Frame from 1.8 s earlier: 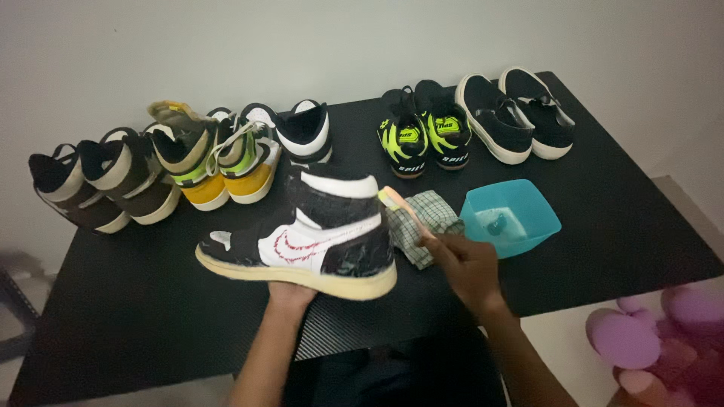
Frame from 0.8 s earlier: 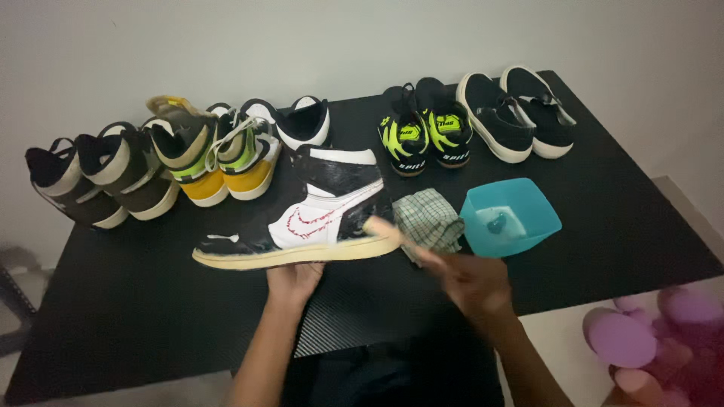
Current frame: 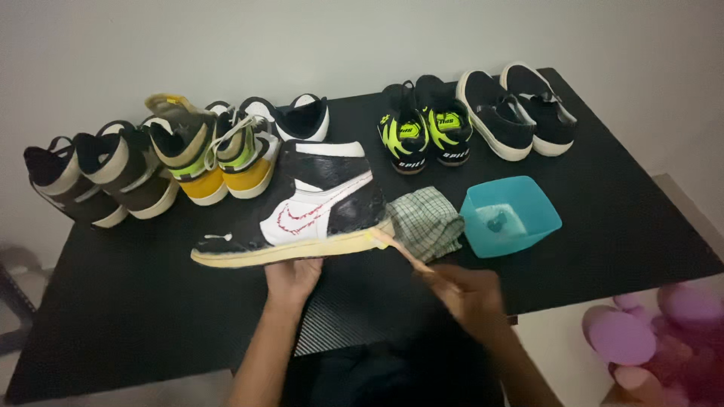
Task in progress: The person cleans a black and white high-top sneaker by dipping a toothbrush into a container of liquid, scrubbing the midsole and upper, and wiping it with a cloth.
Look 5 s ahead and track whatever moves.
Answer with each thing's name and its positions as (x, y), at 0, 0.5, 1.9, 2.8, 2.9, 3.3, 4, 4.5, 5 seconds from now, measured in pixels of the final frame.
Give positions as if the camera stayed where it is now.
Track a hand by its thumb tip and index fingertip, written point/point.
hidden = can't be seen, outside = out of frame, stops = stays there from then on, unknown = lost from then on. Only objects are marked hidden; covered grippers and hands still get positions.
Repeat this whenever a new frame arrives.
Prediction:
black and white high-top sneaker with red swoosh: (303, 214) (310, 213) (317, 208) (354, 210) (360, 206) (370, 214) (375, 235) (367, 250) (320, 210)
peach toothbrush: (407, 256) (522, 220) (528, 229) stops
left hand: (276, 234)/(298, 214) (279, 233)/(299, 214) (284, 227)/(304, 211) (343, 259)/(340, 222) (350, 262)/(345, 220) (320, 249)/(334, 230) (344, 290)/(346, 266) (347, 274)/(352, 256) (323, 238)/(339, 240)
right hand: (435, 287)/(431, 275) (542, 234)/(542, 239) (461, 248)/(468, 251) (367, 236)/(397, 210) (368, 235)/(396, 209) (375, 228)/(395, 206) (381, 225)/(388, 209) (394, 219)/(390, 209) (418, 214)/(412, 192)

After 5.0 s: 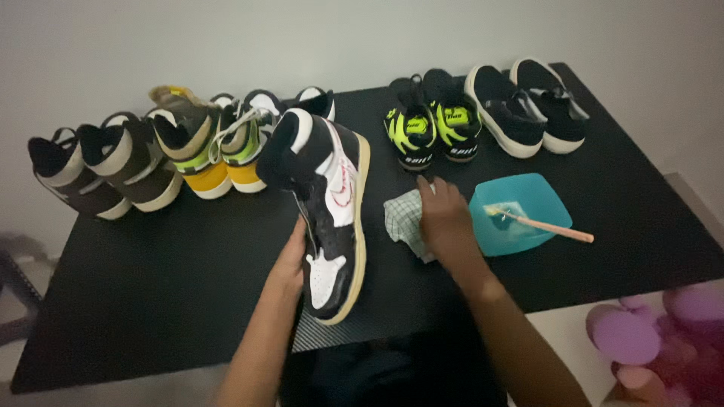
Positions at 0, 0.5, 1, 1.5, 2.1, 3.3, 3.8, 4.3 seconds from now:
black and white high-top sneaker with red swoosh: (326, 206) (314, 219) (313, 216) (317, 215) (325, 215) (329, 211) (330, 216) (329, 218)
green and white checked cloth: (409, 222) (419, 229) (408, 232) (371, 250) (371, 285) (387, 271) (411, 260) (361, 259)
left hand: (329, 234)/(345, 237) (319, 209)/(341, 239) (298, 217)/(329, 215) (299, 222)/(323, 212) (309, 223)/(332, 214) (313, 220)/(340, 210) (313, 220)/(341, 211) (322, 225)/(353, 223)
right hand: (426, 212)/(420, 189) (425, 225)/(421, 200) (417, 228)/(429, 214) (372, 291)/(376, 262) (389, 337)/(361, 307) (393, 318)/(375, 288) (422, 285)/(428, 275) (379, 287)/(368, 276)

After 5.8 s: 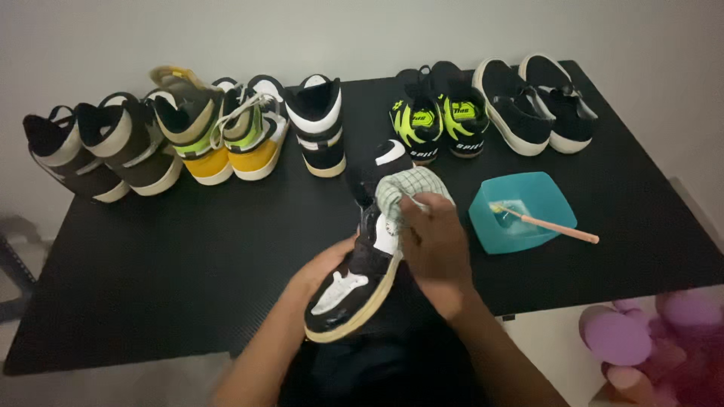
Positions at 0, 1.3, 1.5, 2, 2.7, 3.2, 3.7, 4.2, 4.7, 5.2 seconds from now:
black and white high-top sneaker with red swoosh: (369, 242) (357, 246) (364, 240) (358, 242) (346, 258) (347, 246) (359, 232) (370, 223) (370, 227) (364, 221)
green and white checked cloth: (409, 192) (380, 195) (417, 159) (427, 180) (416, 253) (411, 250) (420, 245) (424, 244) stops
left hand: (375, 236)/(385, 249) (366, 242)/(369, 250) (354, 255)/(364, 250) (332, 290)/(355, 250) (319, 261)/(345, 250) (314, 213)/(345, 219) (319, 217)/(342, 214) (326, 242)/(358, 212) (376, 265)/(368, 228) (384, 268)/(352, 235)
right hand: (407, 232)/(399, 214) (383, 217)/(369, 201) (424, 183)/(414, 167) (442, 200)/(435, 185) (442, 212)/(406, 214) (430, 223)/(405, 217) (437, 222)/(419, 215) (441, 219)/(423, 213) stops

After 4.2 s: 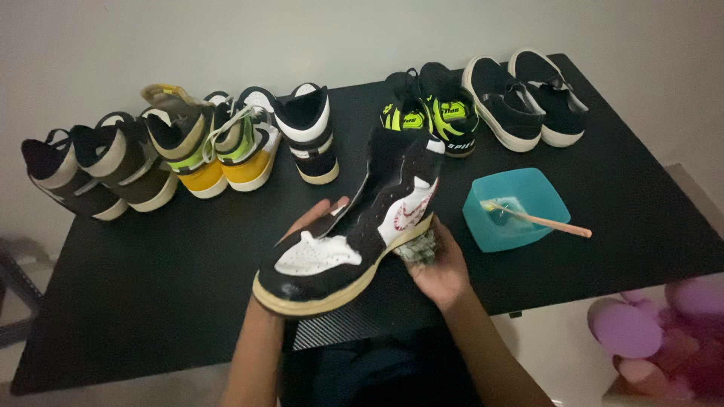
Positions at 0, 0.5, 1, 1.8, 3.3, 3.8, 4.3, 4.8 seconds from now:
black and white high-top sneaker with red swoosh: (362, 226) (363, 230) (357, 224) (336, 212) (328, 214) (324, 235) (326, 234) (326, 218)
green and white checked cloth: (417, 244) (417, 241) (416, 239) (375, 239) (429, 214) (401, 233) (404, 221) (368, 297)
left hand: (317, 247)/(349, 215) (369, 267)/(362, 230) (380, 270)/(347, 238) (335, 250)/(334, 228) (292, 246)/(308, 213) (277, 252)/(306, 212) (284, 250)/(313, 214) (295, 256)/(316, 222)
right hand: (433, 218)/(416, 213) (438, 217)/(422, 212) (436, 221)/(421, 213) (395, 265)/(369, 242) (431, 228)/(435, 205) (428, 264)/(407, 240) (411, 255)/(403, 233) (432, 309)/(395, 282)

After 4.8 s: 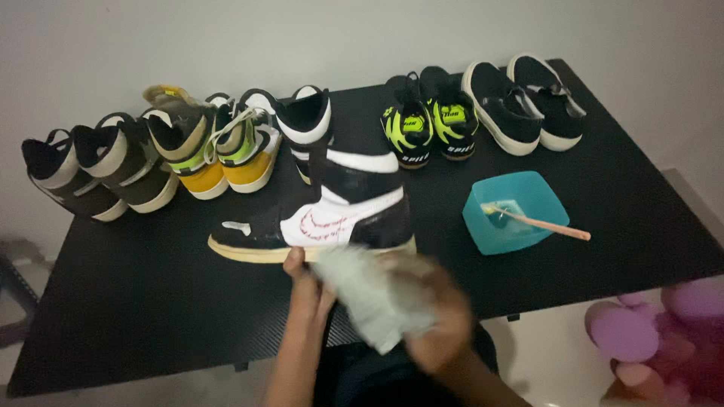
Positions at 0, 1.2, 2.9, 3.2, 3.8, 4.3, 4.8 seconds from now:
black and white high-top sneaker with red swoosh: (328, 216) (334, 241) (344, 224) (347, 237) (338, 212) (332, 212) (342, 216)
green and white checked cloth: (371, 294) (436, 193) (483, 229) (455, 197) (356, 304) (400, 254) (436, 178)
left hand: (297, 254)/(318, 220) (352, 272)/(332, 248) (305, 253)/(326, 220) (299, 244)/(338, 219) (300, 234)/(344, 214) (296, 237)/(324, 200) (330, 244)/(324, 215)
right hand: (434, 307)/(397, 280) (436, 213)/(447, 195) (502, 286)/(444, 272) (447, 222)/(476, 197) (385, 336)/(353, 305) (401, 273)/(403, 254) (437, 196)/(456, 169)

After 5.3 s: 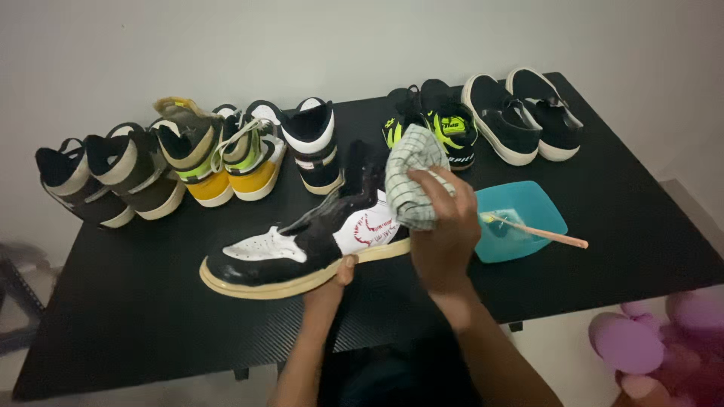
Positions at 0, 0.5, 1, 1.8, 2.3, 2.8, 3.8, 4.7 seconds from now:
black and white high-top sneaker with red swoosh: (330, 236) (331, 231) (329, 205) (328, 209) (338, 226) (343, 222) (329, 214) (328, 215)
green and white checked cloth: (415, 177) (425, 211) (469, 214) (413, 248) (426, 201) (355, 249) (444, 199) (437, 233)
left hand: (355, 265)/(335, 238) (345, 259)/(332, 248) (287, 235)/(316, 215) (296, 242)/(322, 211) (295, 245)/(325, 213) (349, 257)/(334, 237) (313, 241)/(318, 232) (288, 250)/(311, 212)
right hand: (414, 195)/(417, 181) (411, 219)/(421, 210) (477, 227)/(468, 215) (406, 269)/(421, 244) (417, 226)/(439, 194) (365, 269)/(364, 238) (439, 222)/(455, 203) (425, 257)/(456, 231)

